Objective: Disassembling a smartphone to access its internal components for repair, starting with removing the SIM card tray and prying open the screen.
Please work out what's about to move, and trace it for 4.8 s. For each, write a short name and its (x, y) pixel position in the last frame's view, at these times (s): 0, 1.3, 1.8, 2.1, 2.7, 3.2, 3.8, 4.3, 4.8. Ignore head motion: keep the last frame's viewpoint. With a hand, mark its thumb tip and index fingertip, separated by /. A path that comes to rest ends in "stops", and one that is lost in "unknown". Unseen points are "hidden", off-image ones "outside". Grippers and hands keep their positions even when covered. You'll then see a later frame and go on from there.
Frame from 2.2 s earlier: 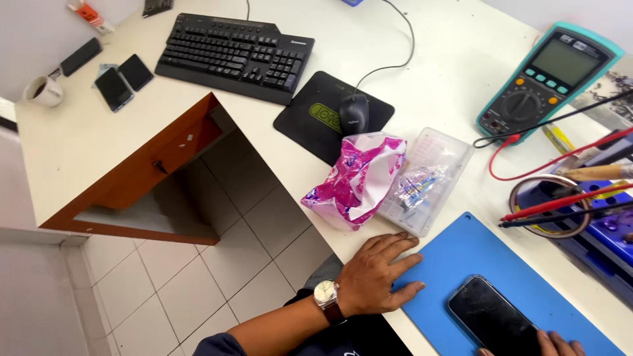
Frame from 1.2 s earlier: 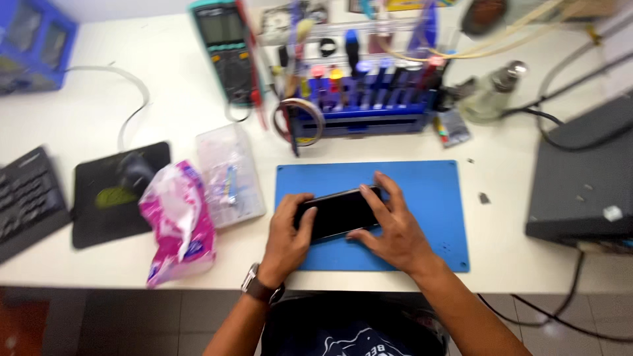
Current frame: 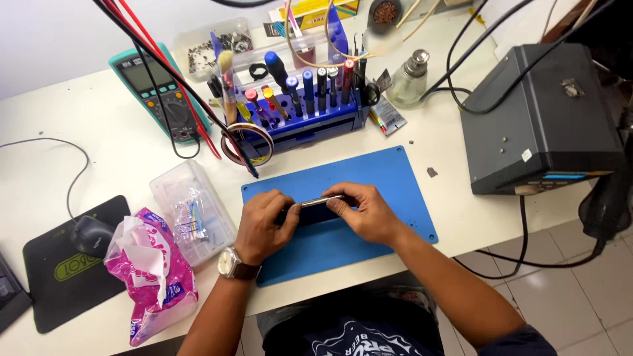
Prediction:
black smartphone: (316, 210) (306, 205) (320, 231) (294, 216) (274, 195) (284, 204) (283, 197) (277, 199) (288, 202)
clear phone case with white ring: (316, 208) (305, 206) (318, 229) (301, 217) (275, 197) (293, 202) (327, 191) (322, 210) (331, 222)
left hand: (298, 202)/(295, 207) (300, 190)/(295, 209) (323, 261)/(313, 176) (286, 238)/(314, 181) (272, 182)/(304, 176) (282, 194)/(322, 189) (296, 195)/(312, 185) (314, 204)/(308, 198) (319, 210)/(325, 204)
right hand: (328, 198)/(323, 197) (352, 195)/(341, 196) (349, 204)/(340, 207) (341, 196)/(335, 199) (275, 257)/(289, 199) (311, 246)/(311, 209) (360, 210)/(354, 187) (348, 199)/(346, 184) (336, 183)/(337, 174)

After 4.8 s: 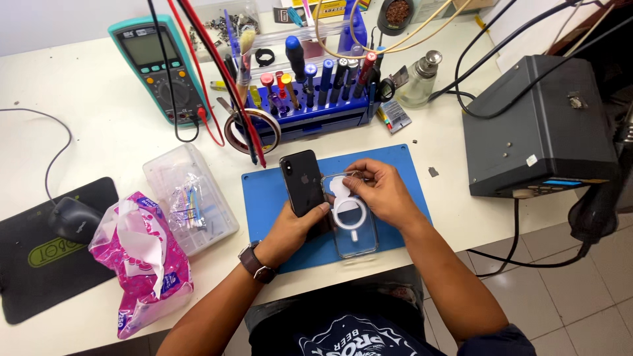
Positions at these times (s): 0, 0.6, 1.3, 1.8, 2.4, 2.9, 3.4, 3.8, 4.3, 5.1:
black smartphone: (306, 192) (316, 198) (333, 204) (415, 175) (394, 173) (396, 177) (354, 186) (320, 196) (308, 193) (321, 180)
clear phone case with white ring: (350, 215) (435, 190) (435, 196) (443, 194) stops
left hand: (331, 202)/(336, 197) (335, 207)/(347, 203) (348, 211)/(357, 219) (442, 182)/(431, 186) (409, 179)/(411, 186) (411, 181)/(416, 180) (368, 186)/(380, 187) (331, 197)/(344, 201) (315, 194)/(338, 201) (328, 180)/(344, 194)
right hand: (346, 177)/(347, 168) (423, 158)/(422, 147) (432, 159)/(425, 146) (453, 161)/(443, 146) (438, 170)/(433, 169) (442, 163)/(433, 156) (406, 158)/(401, 155) (373, 162)/(369, 159) (369, 151)/(364, 161) (358, 117)/(356, 110)

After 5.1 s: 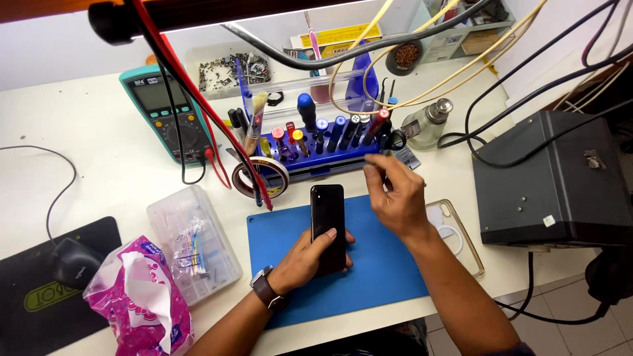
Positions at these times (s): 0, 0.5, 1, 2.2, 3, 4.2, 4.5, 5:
black smartphone: (328, 228) (325, 227) (327, 228) (304, 267) (304, 267) (296, 268) (299, 267) (286, 264)
silver precision screwdriver: (360, 132) (361, 129) (374, 124) (388, 237) (390, 280) (394, 290) (396, 283) (383, 281)
left hand: (336, 230)/(352, 242) (331, 224)/(349, 239) (335, 226)/(352, 241) (280, 257)/(314, 255) (280, 259)/(313, 247) (283, 263)/(296, 243) (285, 262)/(299, 242) (276, 263)/(285, 238)
right hand: (367, 168)/(366, 160) (361, 131)/(363, 121) (385, 115)/(388, 111) (395, 238)/(399, 210) (389, 290)/(417, 276) (388, 304)/(412, 296) (391, 292)/(417, 281) (395, 294)/(399, 286)

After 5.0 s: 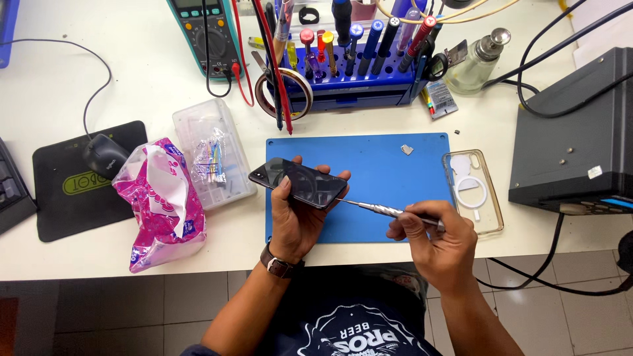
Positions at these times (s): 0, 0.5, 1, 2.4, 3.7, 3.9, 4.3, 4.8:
black smartphone: (298, 183) (303, 181) (301, 176) (295, 179) (294, 178) (294, 178) (293, 179) (283, 177)
silver precision screwdriver: (392, 212) (400, 201) (392, 194) (390, 191) (390, 192) (389, 193) (390, 191) (379, 194)
left hand: (287, 178)/(300, 159) (296, 178)/(304, 159) (280, 168)/(304, 163) (282, 172)/(295, 162) (280, 171)/(296, 161) (280, 170)/(295, 161) (279, 172)/(293, 162) (276, 172)/(281, 157)
right hand: (402, 219)/(408, 214) (413, 200)/(413, 191) (396, 199)/(401, 175) (395, 197)/(392, 184) (395, 194)/(390, 168) (396, 195)/(388, 174) (398, 193)/(395, 182) (385, 197)/(378, 186)

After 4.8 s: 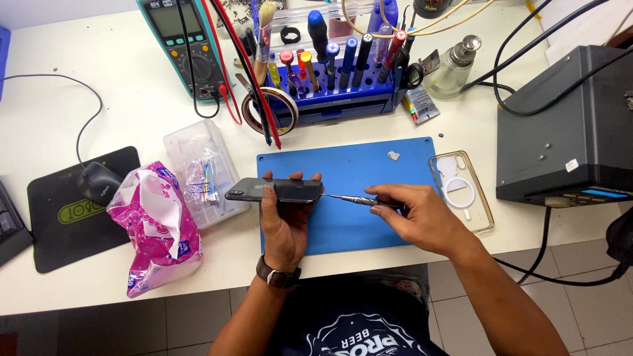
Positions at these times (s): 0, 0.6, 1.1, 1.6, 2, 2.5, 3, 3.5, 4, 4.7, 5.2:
black smartphone: (274, 191) (276, 191) (278, 188) (292, 188) (317, 188) (313, 193) (310, 191) (307, 188) (291, 181) (299, 187) (300, 195)
silver precision screwdriver: (368, 202) (365, 198) (357, 195) (345, 196) (372, 173) (374, 174) (373, 177) (375, 175) (357, 197) (359, 201) (376, 208)
left hand: (266, 187)/(271, 171) (274, 186)/(270, 173) (275, 184)/(272, 172) (281, 178)/(281, 179) (339, 218)/(314, 171) (337, 213)/(332, 165) (333, 212)/(331, 165) (322, 212)/(336, 162) (314, 209)/(312, 149) (326, 219)/(322, 157) (339, 228)/(334, 172)
right hand: (374, 204)/(366, 194) (358, 199)/(356, 193) (355, 197)/(351, 191) (321, 198)/(319, 188) (345, 178)/(344, 181) (350, 182)/(349, 184) (355, 176)/(353, 186) (371, 177)/(366, 181) (357, 200)/(347, 193) (361, 202)/(352, 199) (368, 211)/(367, 208)

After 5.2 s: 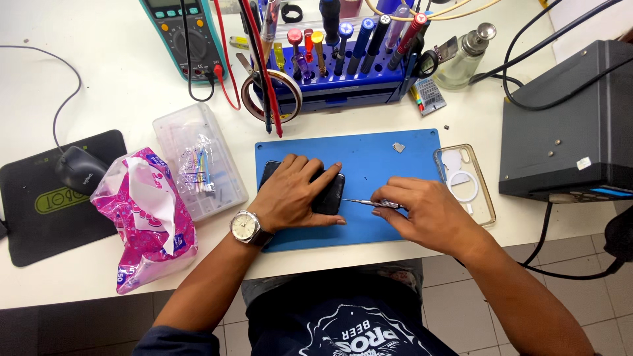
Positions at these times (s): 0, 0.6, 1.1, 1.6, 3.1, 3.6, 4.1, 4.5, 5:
silver precision screwdriver: (384, 204) (379, 196) (378, 195) (379, 196) (381, 197) (378, 197) (368, 194) (362, 193) (359, 191)
right hand: (375, 206)/(374, 203) (380, 193)/(376, 190) (375, 188)/(372, 172) (374, 194)/(366, 182) (372, 195)/(366, 184) (369, 196)/(367, 187) (366, 193)/(371, 197) (361, 194)/(365, 195) (361, 190)/(363, 193)

